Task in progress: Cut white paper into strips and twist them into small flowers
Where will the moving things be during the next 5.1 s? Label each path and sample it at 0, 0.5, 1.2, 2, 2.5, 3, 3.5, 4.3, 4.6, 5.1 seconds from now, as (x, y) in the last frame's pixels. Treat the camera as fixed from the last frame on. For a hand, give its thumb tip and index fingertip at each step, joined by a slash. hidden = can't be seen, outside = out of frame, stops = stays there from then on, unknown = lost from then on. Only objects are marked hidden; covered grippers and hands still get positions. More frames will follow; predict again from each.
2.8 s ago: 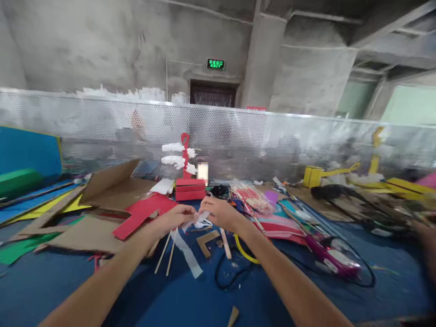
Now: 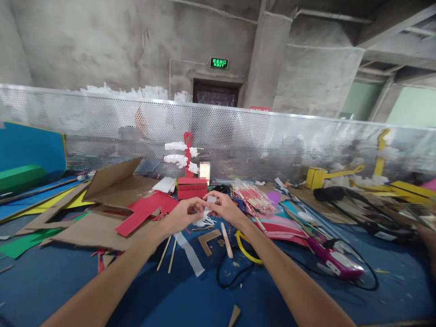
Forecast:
white paper strip: (208, 204) (202, 208) (198, 209) (199, 213) (199, 211) (197, 210) (198, 209) (197, 208) (197, 212) (199, 213)
left hand: (206, 216)/(209, 208) (201, 208)/(203, 207) (200, 206)/(199, 205) (199, 209)/(201, 204) (199, 208)/(201, 204) (196, 206)/(198, 202) (196, 206)/(198, 203) (198, 208)/(198, 204) (199, 213)/(198, 217) (201, 214)/(198, 217)
right hand: (207, 205)/(204, 201) (203, 210)/(202, 207) (199, 214)/(200, 218) (201, 213)/(206, 220) (203, 213)/(201, 213) (202, 213)/(201, 214) (203, 209)/(202, 212) (202, 212)/(202, 208) (202, 214)/(202, 210) (201, 219)/(201, 218)

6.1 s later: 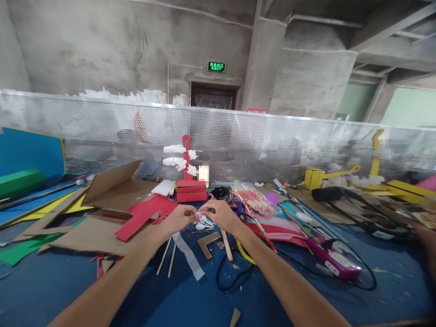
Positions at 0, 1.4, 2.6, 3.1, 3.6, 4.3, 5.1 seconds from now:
right hand: (201, 212)/(199, 213) (203, 210)/(202, 212) (204, 208)/(208, 222) (202, 211)/(202, 213) (203, 207)/(207, 216) (203, 213)/(202, 213) (203, 210)/(201, 209)

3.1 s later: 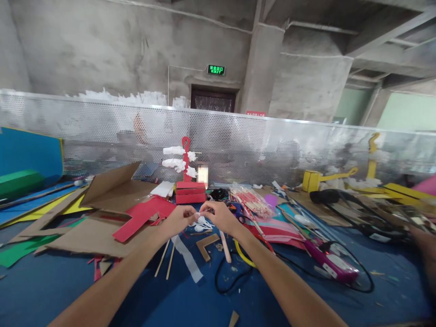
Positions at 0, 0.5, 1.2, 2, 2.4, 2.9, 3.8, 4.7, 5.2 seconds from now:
white paper strip: (187, 255) (187, 255) (187, 255) (187, 255) (187, 255) (187, 255) (187, 255) (187, 255) (189, 246)
left hand: (200, 214)/(198, 221) (201, 215)/(198, 221) (200, 215)/(198, 220) (198, 215)/(198, 218) (198, 215)/(198, 218) (197, 216)/(197, 219) (194, 218)/(194, 221) (188, 262)/(194, 249) (190, 250)/(190, 247)

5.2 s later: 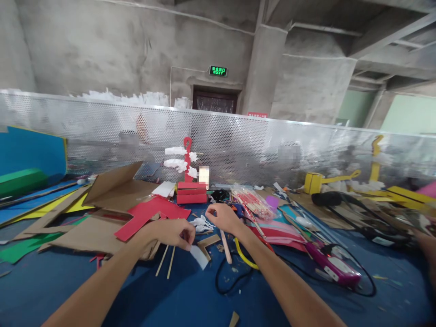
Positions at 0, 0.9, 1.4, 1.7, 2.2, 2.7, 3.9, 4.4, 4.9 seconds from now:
white paper strip: (189, 246) (193, 222) (198, 222) (199, 221) (199, 220) (198, 221) (203, 216) (204, 212) (203, 212)
left hand: (191, 251)/(191, 248) (199, 219)/(195, 217) (198, 221)/(194, 223) (201, 223)/(197, 225) (199, 221)/(195, 224) (197, 227)/(196, 231) (200, 225)/(198, 226) (203, 222)/(200, 218) (202, 215)/(204, 213)
right hand: (207, 214)/(208, 217) (202, 218)/(200, 216) (200, 233)/(198, 218) (202, 226)/(198, 224) (201, 223)/(198, 223) (199, 226)/(199, 226) (203, 215)/(202, 215) (203, 214)/(202, 214) (205, 214)/(203, 206)

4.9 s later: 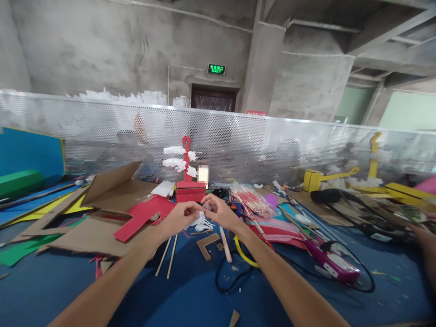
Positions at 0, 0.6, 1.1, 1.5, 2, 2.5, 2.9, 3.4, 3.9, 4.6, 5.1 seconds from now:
white paper strip: (203, 211) (196, 217) (195, 218) (195, 219) (198, 218) (198, 217) (198, 216) stops
left hand: (201, 214)/(204, 212) (200, 211)/(199, 210) (198, 210)/(199, 204) (198, 210)/(201, 208) (197, 210)/(198, 208) (197, 209)/(197, 209) (197, 213)/(197, 211) (197, 212)/(198, 213) (197, 214)/(199, 213) (200, 213)/(196, 216) (200, 214)/(198, 218)
right hand: (205, 213)/(203, 205) (201, 216)/(201, 218) (199, 217)/(203, 222) (199, 217)/(204, 225) (200, 214)/(206, 223) (199, 218)/(200, 218) (201, 214)/(201, 220) (200, 217)/(201, 218) (200, 216)/(201, 217) (198, 219)/(199, 218) (200, 215)/(199, 215)

